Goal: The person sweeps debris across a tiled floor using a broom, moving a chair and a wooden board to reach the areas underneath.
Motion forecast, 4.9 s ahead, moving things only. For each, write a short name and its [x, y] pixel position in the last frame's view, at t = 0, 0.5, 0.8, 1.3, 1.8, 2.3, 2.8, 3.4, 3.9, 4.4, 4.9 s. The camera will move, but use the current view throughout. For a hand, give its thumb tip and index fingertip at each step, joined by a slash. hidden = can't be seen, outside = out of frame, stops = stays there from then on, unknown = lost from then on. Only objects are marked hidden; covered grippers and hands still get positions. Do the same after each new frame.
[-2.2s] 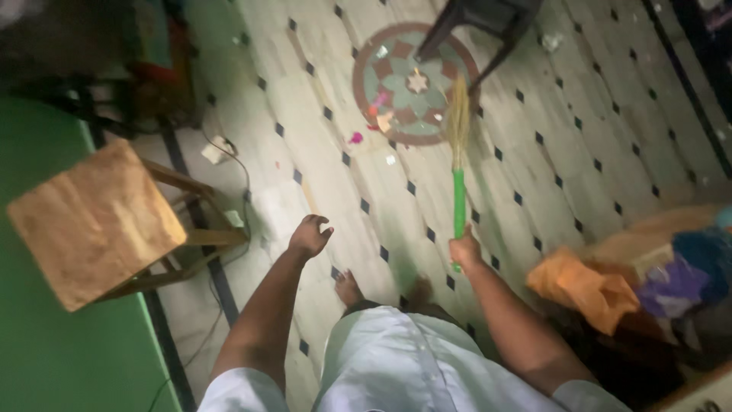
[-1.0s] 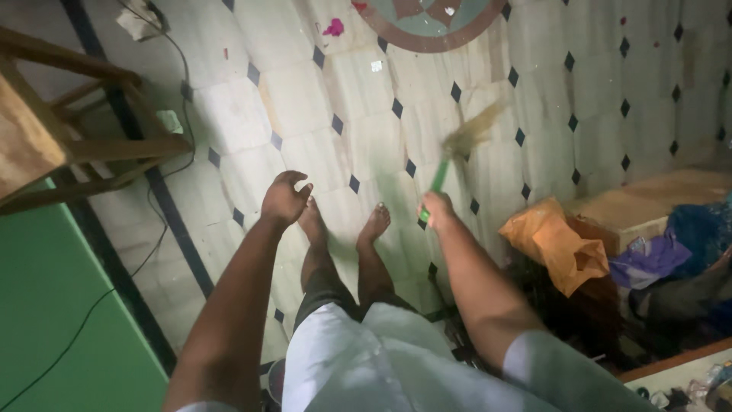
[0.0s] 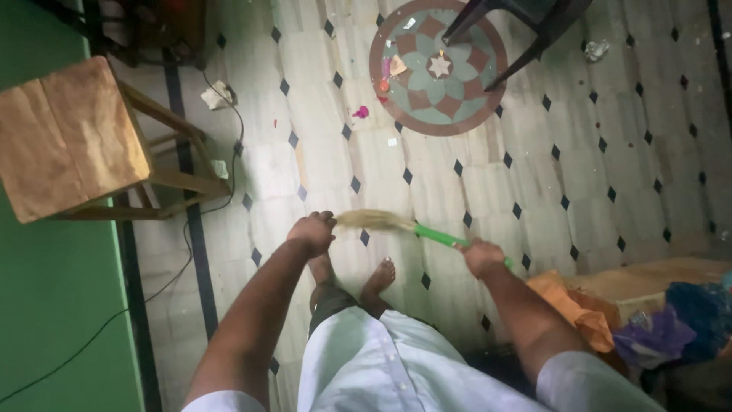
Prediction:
grass broom with green handle: [416, 228] [429, 154] [336, 242] [316, 227] [271, 350] [281, 249] [270, 221] [226, 202] [264, 156] [235, 181] [307, 138]
left hand: [333, 235]/[331, 220] [295, 248]/[291, 233] [267, 294]/[259, 283] [222, 371]/[218, 359] [204, 397]/[200, 384] [197, 379]/[192, 367] [202, 311]/[200, 303] [181, 244]/[179, 235] [148, 215]/[153, 204] [160, 188]/[170, 171] [150, 212]/[155, 185]
right hand: [465, 250]/[460, 246] [439, 232]/[449, 204] [405, 277]/[393, 256] [340, 279]/[350, 259] [311, 345]/[325, 329] [328, 306]/[328, 277] [312, 258]/[315, 242] [280, 225]/[282, 214] [297, 223]/[303, 206] [275, 222]/[279, 209] [324, 216]/[337, 199]

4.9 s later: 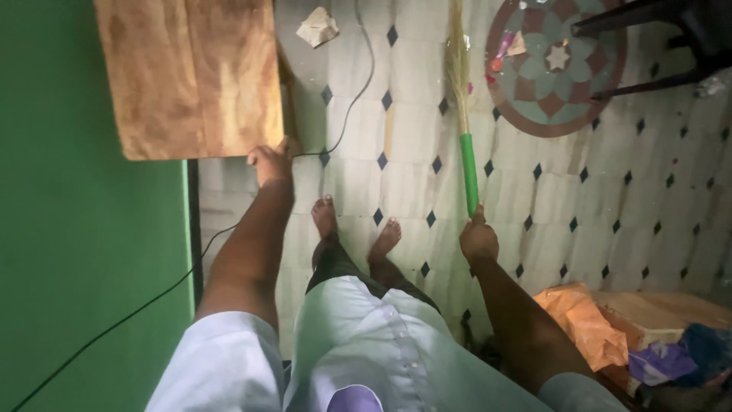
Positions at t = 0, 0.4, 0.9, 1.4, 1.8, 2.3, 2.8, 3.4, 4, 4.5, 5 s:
grass broom with green handle: [467, 135] [435, 171] [429, 132] [334, 23] outside outside [319, 11] [456, 138] [396, 272] [348, 280] [299, 279]
wooden stool: [192, 71] [180, 77] [196, 84] [221, 89] [229, 103] [229, 94] [270, 125] [341, 206] [332, 319] [283, 333] [252, 336]
left hand: [279, 174]/[285, 143] [307, 199]/[295, 190] [250, 158]/[242, 173] [223, 157]/[223, 165] [236, 166]/[228, 175] [207, 159]/[206, 164] [251, 214]/[251, 217] [315, 314]/[306, 317] [324, 396]/[325, 402] [273, 403]/[267, 401] [237, 406]/[231, 400]
right hand: [467, 222]/[480, 206] [479, 242]/[478, 221] [464, 195]/[472, 191] [298, 45]/[292, 47] [273, 20]/[281, 32] [281, 2]/[286, 8] [342, 61]/[344, 68] [440, 190]/[453, 194] [401, 319]/[414, 318] [337, 323]/[350, 324] [310, 326]/[320, 324]

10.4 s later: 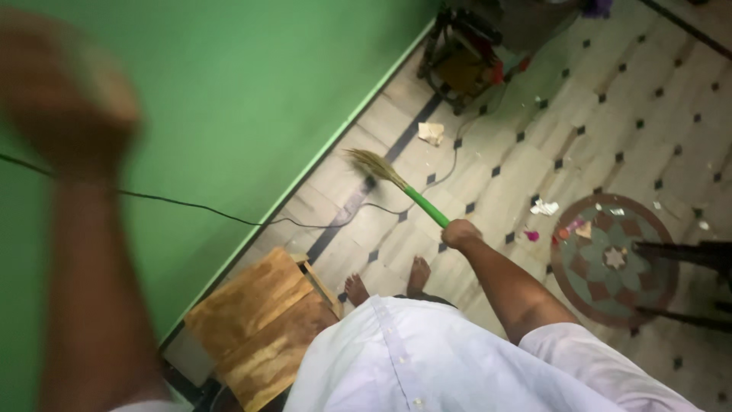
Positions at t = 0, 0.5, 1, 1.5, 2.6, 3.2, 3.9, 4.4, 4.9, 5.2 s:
grass broom with green handle: [408, 190] [488, 242] [490, 296] [443, 292] [436, 199] [475, 172] [514, 189] [500, 219] [418, 210] [401, 176]
black cable: [355, 212] [355, 212] [365, 206] [362, 194] [312, 129] [319, 146] [297, 162] [275, 164] [298, 161] [302, 186]
left hand: [106, 74]/[65, 44] [377, 215]/[372, 206] [381, 216]/[368, 203] [368, 187]/[367, 198] [322, 122]/[326, 130] [327, 140]/[327, 146] [307, 156]/[306, 163] [286, 156]/[277, 161] [306, 159]/[301, 173] [309, 177]/[306, 190]
right hand: [443, 231]/[452, 232] [528, 317]/[539, 316] [535, 341]/[542, 341] [499, 320]/[505, 318] [452, 260]/[462, 247] [478, 227]/[484, 213] [515, 252]/[522, 239] [519, 264]/[513, 253] [469, 235]/[466, 236] [440, 190]/[447, 203]

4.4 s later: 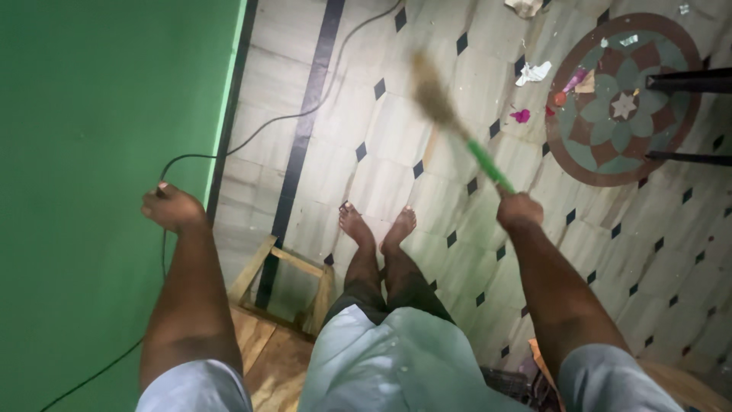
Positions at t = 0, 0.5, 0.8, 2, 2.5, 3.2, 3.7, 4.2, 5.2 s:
grass broom with green handle: [472, 144] [366, 173] [329, 129] [453, 67] outside [536, 13] [574, 62] [482, 155] [457, 193]
black cable: [160, 188] [184, 177] [208, 209] [286, 157] [343, 68] [394, 10] outside [399, 1] [395, 1]
left hand: [159, 184]/[155, 193] [184, 185]/[193, 199] [201, 212]/[210, 221] [316, 162]/[304, 163] [389, 77]/[377, 76] [431, 21]/[420, 20] outside [446, 34]/[436, 37] [477, 49]/[459, 53]
right hand: [505, 202]/[495, 185] [436, 189]/[434, 186] [385, 135]/[401, 145] [471, 153]/[484, 147] [564, 73]/[563, 84] [540, 78]/[533, 87] [491, 145]/[521, 146] [445, 154]/[445, 155] [435, 181]/[439, 180]

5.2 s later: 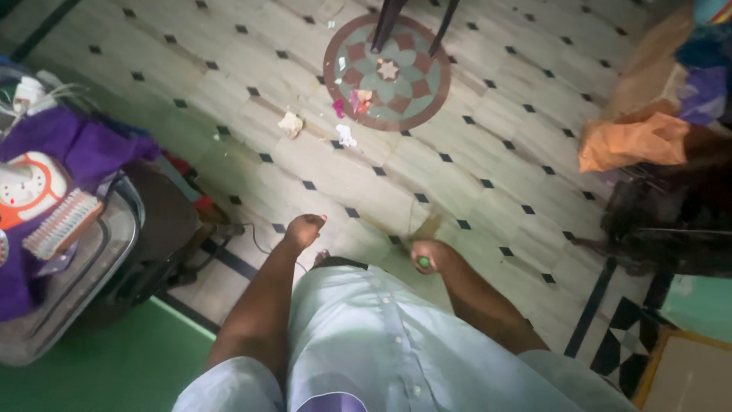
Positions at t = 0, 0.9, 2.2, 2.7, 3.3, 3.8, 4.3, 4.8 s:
grass broom with green handle: [424, 243] [389, 180] [407, 209] [341, 120] [322, 183] [254, 99] [255, 139] [233, 80]
left hand: [326, 217]/[324, 224] [302, 201]/[302, 209] [377, 253]/[371, 259] [351, 252]/[353, 255] [296, 218]/[301, 223] [255, 178]/[260, 185] [250, 176]/[256, 182] [239, 141]/[242, 149]
right hand: [410, 257]/[410, 254] [466, 196]/[446, 189] [445, 175]/[437, 177] [400, 155]/[394, 138] [363, 163]/[365, 163] [317, 130]/[312, 115] [307, 128]/[305, 129] [305, 86]/[302, 78]

